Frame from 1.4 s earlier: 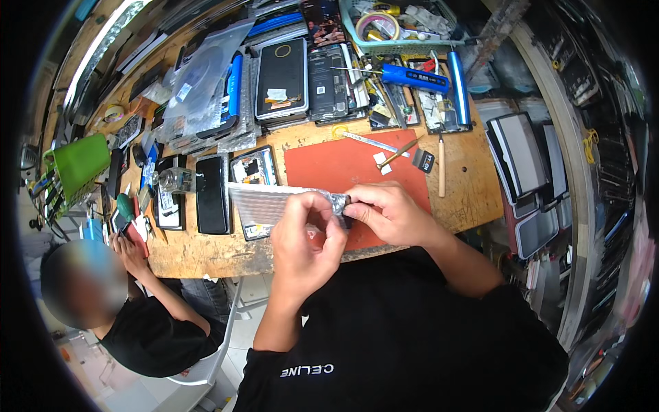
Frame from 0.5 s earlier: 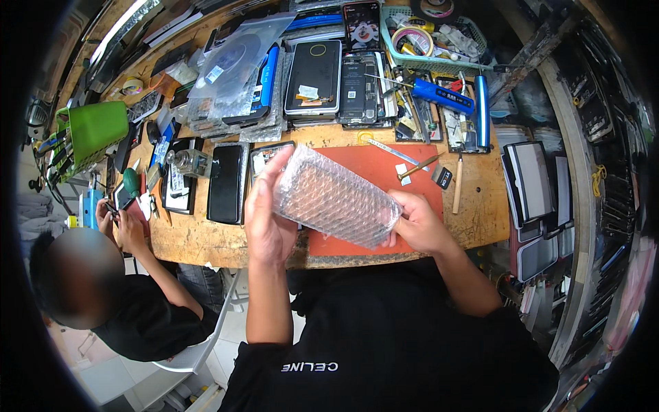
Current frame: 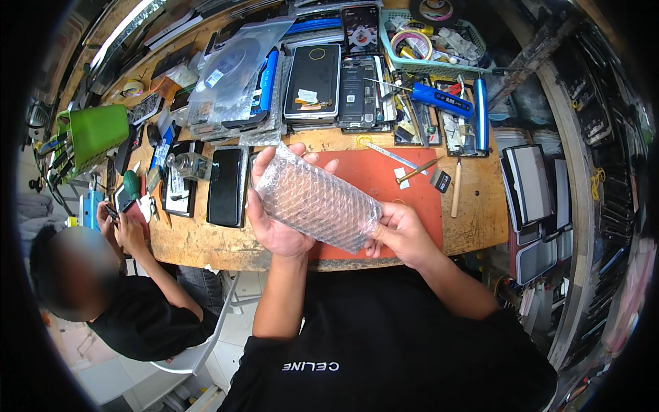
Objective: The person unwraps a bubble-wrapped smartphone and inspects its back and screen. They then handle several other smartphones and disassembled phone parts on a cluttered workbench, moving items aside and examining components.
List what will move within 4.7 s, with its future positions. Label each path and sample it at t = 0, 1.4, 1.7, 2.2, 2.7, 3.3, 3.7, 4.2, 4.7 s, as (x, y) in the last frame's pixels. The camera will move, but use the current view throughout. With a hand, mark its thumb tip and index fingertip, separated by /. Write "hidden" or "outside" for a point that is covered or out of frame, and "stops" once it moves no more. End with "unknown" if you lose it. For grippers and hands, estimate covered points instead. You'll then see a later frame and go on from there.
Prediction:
bubble-wrapped phone screen: (317, 201) (335, 190) (326, 195) (327, 198) (322, 189) (344, 176) (210, 108) hidden hidden
left hand: (243, 195)/(266, 149) (267, 168)/(287, 141) (259, 174)/(288, 149) (305, 182)/(312, 168) (317, 186)/(320, 175) (355, 217)/(355, 201) (196, 155)/(217, 142) (146, 20)/(155, 22) (152, 8)/(154, 13)
right hand: (364, 221)/(364, 229) (383, 211)/(386, 224) (366, 221)/(373, 231) (372, 216)/(364, 216) (359, 222)/(354, 215) (383, 219)/(374, 212) (378, 238)/(373, 216) (377, 250)/(374, 238) (381, 249)/(378, 241)

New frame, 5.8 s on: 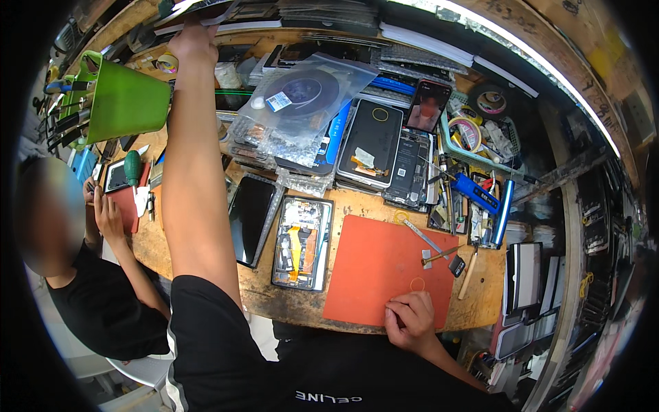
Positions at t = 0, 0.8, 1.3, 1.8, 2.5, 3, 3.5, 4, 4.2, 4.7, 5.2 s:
colorful Salaman tin lid: hidden (371, 223) (378, 277) (412, 259) (414, 257) (375, 261) (357, 258) (375, 282) (367, 289) (416, 259) (386, 273)
foam-lined tin base with copper-backed screen: (198, 14) (268, 149) (360, 287) (359, 272) (351, 263) (338, 274) hidden hidden hidden (346, 282) (347, 281)
left hand: (185, 16)/(187, 19) (377, 267)/(352, 227) (384, 322)/(374, 256) (333, 295)/(354, 254) (354, 273)/(348, 251) (328, 271)/(356, 248) (350, 277)/(361, 252) (334, 274)/(328, 225) (364, 315)/(332, 234) (331, 293)/(360, 249) (334, 299)/(350, 254)
right hand: (390, 310)/(391, 306) (392, 287)/(423, 232) (386, 334)/(393, 273) (429, 304)/(402, 262) (421, 312)/(413, 261) (379, 316)/(403, 265) (359, 314)/(383, 264) (388, 326)/(402, 281) (382, 339)/(392, 289) (445, 318)/(408, 272) (398, 342)/(408, 278)

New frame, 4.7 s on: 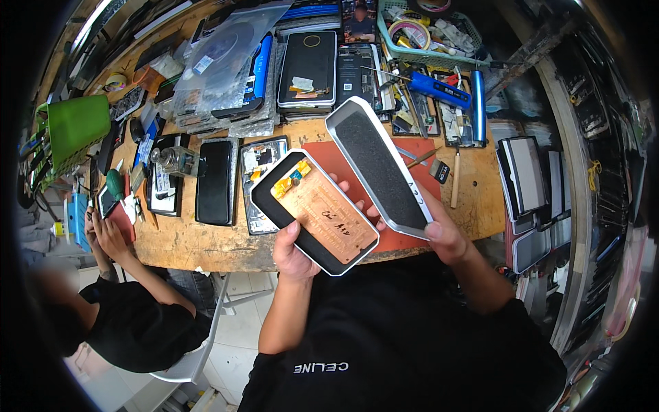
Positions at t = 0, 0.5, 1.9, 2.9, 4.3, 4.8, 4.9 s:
colorful Salaman tin lid: (379, 168) (350, 191) (374, 183) hidden hidden hidden hidden
foam-lined tin base with copper-backed screen: (314, 212) (317, 212) hidden (154, 16) hidden hidden hidden
left hand: (294, 226)/(324, 175) (303, 232)/(316, 183) (323, 200)/(332, 181) (146, 9)/(152, 13) outside (159, 1)/outside outside
right hand: (427, 229)/(380, 187) (386, 267)/(375, 192) (421, 183)/(409, 179) (377, 230)/(375, 219) stops

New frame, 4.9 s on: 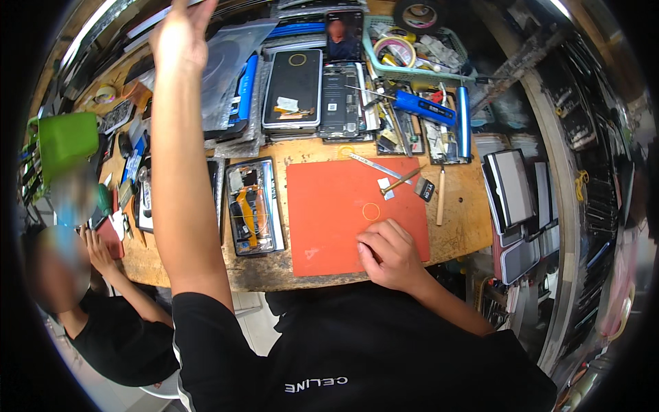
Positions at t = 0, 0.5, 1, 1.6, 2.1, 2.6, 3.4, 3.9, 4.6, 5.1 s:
phone screen assembly with silver frame and blue strip: hidden hidden hidden hidden hidden hidden (265, 136) (342, 205) (341, 212) (377, 192)
left hand: outside outside outside (204, 4)/(201, 6) (154, 29)/(150, 27) (143, 27)/(145, 17) (242, 164)/(251, 158) (275, 210)/(270, 194) (327, 235)/(322, 213) (306, 236)/(307, 229)
right hand: (364, 245)/(364, 240) (362, 249)/(362, 243) (361, 252)/(362, 246) (365, 255)/(364, 247) (362, 264)/(362, 251) (371, 260)/(369, 251) (366, 239)/(360, 222) (381, 247)/(370, 243) (352, 259)/(360, 198) (419, 195)/(366, 177)

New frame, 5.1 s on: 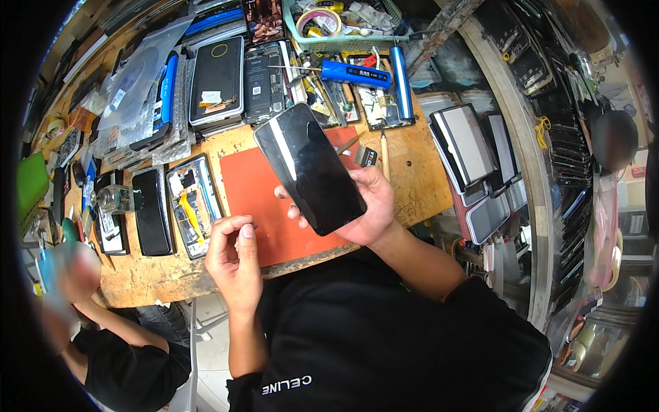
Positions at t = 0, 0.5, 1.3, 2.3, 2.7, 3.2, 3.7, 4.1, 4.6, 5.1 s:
phone screen assembly with silver frame and blue strip: (310, 169) (308, 175) (244, 200) (156, 30) hidden hidden hidden hidden hidden hidden
white tray with black foam lining: hidden hidden hidden hidden (93, 54) (93, 54) (93, 54) (89, 59) (77, 70) (100, 115)
gold-backed screen panel with orange flex cables: hidden hidden hidden hidden hidden hidden hidden hidden (76, 65) (99, 109)
left hand: (247, 227)/(247, 221) (291, 236)/(285, 233) (239, 225)/(230, 202) (138, 37)/(144, 29) (143, 30)/(144, 26) (99, 48)/(102, 48) (99, 39)/(98, 40) (90, 50)/(91, 50) (70, 75)/(76, 70) (97, 133)/(96, 129)
right hand: (356, 165)/(296, 155) (359, 177)/(293, 161) (303, 215)/(290, 205) (300, 222)/(298, 218) (302, 219)/(297, 216) (304, 219)/(300, 215) (308, 212)/(304, 209) (310, 211)/(306, 208) (312, 210)/(306, 207) (308, 215)/(303, 212)

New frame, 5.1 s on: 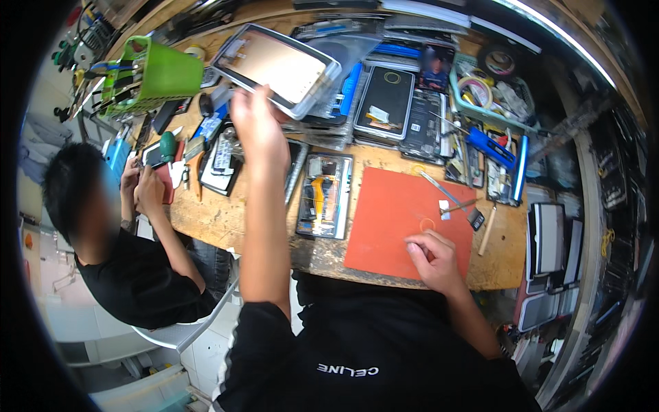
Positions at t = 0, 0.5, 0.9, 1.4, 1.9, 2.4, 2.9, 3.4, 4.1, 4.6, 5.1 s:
white tray with black foam lining: (276, 71) (398, 209) (403, 217) (393, 221) (390, 221) stops
gold-backed screen panel with orange flex cables: (276, 66) (403, 206) (407, 211) (397, 221) (396, 221) (402, 218) (398, 221) (401, 221) (411, 208) (403, 219) (417, 204)
left hand: (266, 84)/(264, 80) (396, 233)/(389, 217) (411, 239)/(395, 220) (397, 253)/(382, 224) (385, 248)/(372, 214) (384, 245)/(374, 214) (381, 244)/(373, 219) stops
right hand: (412, 245)/(409, 241) (454, 236)/(455, 221) (424, 263)/(429, 233) (409, 269)/(428, 228) (404, 266)/(426, 224) (428, 248)/(432, 224) (402, 262)/(423, 229) (407, 256)/(425, 221) (423, 242)/(428, 227) (408, 253)/(425, 228) (431, 235)/(432, 227)

